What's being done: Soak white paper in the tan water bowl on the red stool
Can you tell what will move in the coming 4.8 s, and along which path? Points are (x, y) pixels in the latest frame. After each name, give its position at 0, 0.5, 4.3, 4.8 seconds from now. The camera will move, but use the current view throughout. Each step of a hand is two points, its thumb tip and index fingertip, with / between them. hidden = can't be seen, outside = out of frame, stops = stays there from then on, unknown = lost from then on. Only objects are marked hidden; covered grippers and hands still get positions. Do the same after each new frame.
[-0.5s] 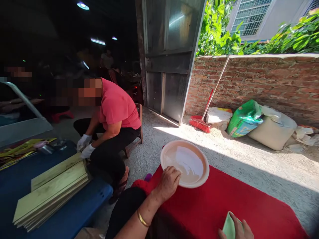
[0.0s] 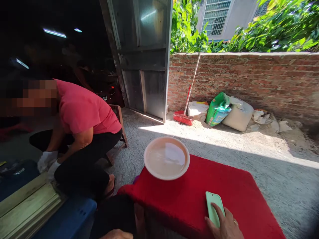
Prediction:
light green scrub brush: (215, 208) (265, 216) (206, 159) (248, 184)
right hand: (210, 216)/(212, 204) (258, 218)/(257, 215) (201, 161)/(204, 161) (231, 177)/(234, 179)

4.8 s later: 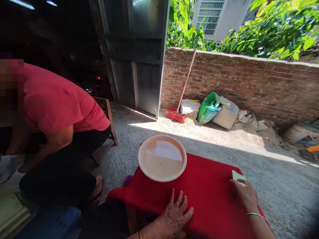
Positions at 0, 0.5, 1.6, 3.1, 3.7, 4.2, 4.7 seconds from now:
light green scrub brush: (239, 180) (211, 176) (194, 184) (203, 213) (173, 227) (220, 237) outside
left hand: (188, 237)/(193, 209) (187, 237)/(191, 208) (196, 232)/(188, 224) (168, 193)/(167, 194) (164, 189)/(164, 192) stops
right hand: (225, 174)/(227, 175) (205, 181)/(206, 179) (190, 192)/(191, 190) (202, 230)/(202, 223) outside/(173, 236) outside outside

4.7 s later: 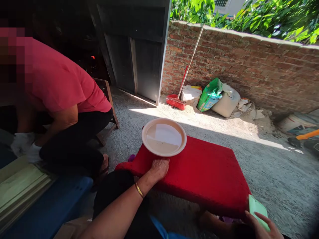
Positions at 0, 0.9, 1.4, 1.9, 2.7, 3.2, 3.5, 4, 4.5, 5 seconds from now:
light green scrub brush: (259, 213) (216, 216) (252, 224) (262, 232) (261, 232) (247, 226) (236, 225) (214, 219) (209, 218) (203, 216)
right hand: (243, 207)/(247, 210) (212, 223)/(213, 218) (240, 220)/(246, 224) (254, 220)/(260, 223) (257, 232)/(261, 233) (236, 217)/(253, 222) (227, 217)/(241, 223) (213, 224)/(216, 209) (208, 230)/(208, 209) (203, 229)/(201, 208)

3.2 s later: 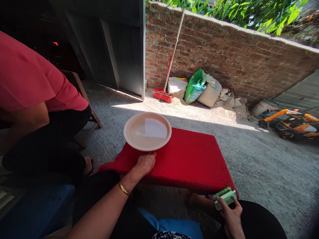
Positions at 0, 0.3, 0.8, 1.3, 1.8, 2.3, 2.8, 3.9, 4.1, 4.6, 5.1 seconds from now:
light green scrub brush: (225, 199) (217, 200) (198, 199) (194, 199) (189, 198) (184, 196) (187, 189) (206, 179) (177, 189) (196, 178) (227, 177)
right hand: (216, 193)/(230, 194) (209, 195)/(221, 197) (197, 204)/(200, 190) (193, 209)/(194, 191) (189, 210)/(188, 192) (185, 207)/(181, 196) (183, 199)/(186, 187) (199, 183)/(205, 179) (179, 197)/(178, 187) (192, 185)/(194, 179) (218, 177)/(223, 178)

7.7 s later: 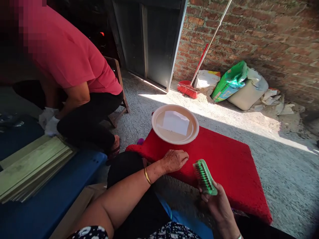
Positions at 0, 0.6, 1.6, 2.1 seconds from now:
light green scrub brush: (205, 177) (197, 177) stops
left hand: (186, 159)/(186, 161) (195, 174)/(193, 173) (191, 173)/(191, 172) (189, 172)/(189, 171)
right hand: (210, 180)/(204, 179) (200, 180)/(195, 174) (196, 180)/(193, 175) (199, 179)/(195, 174)

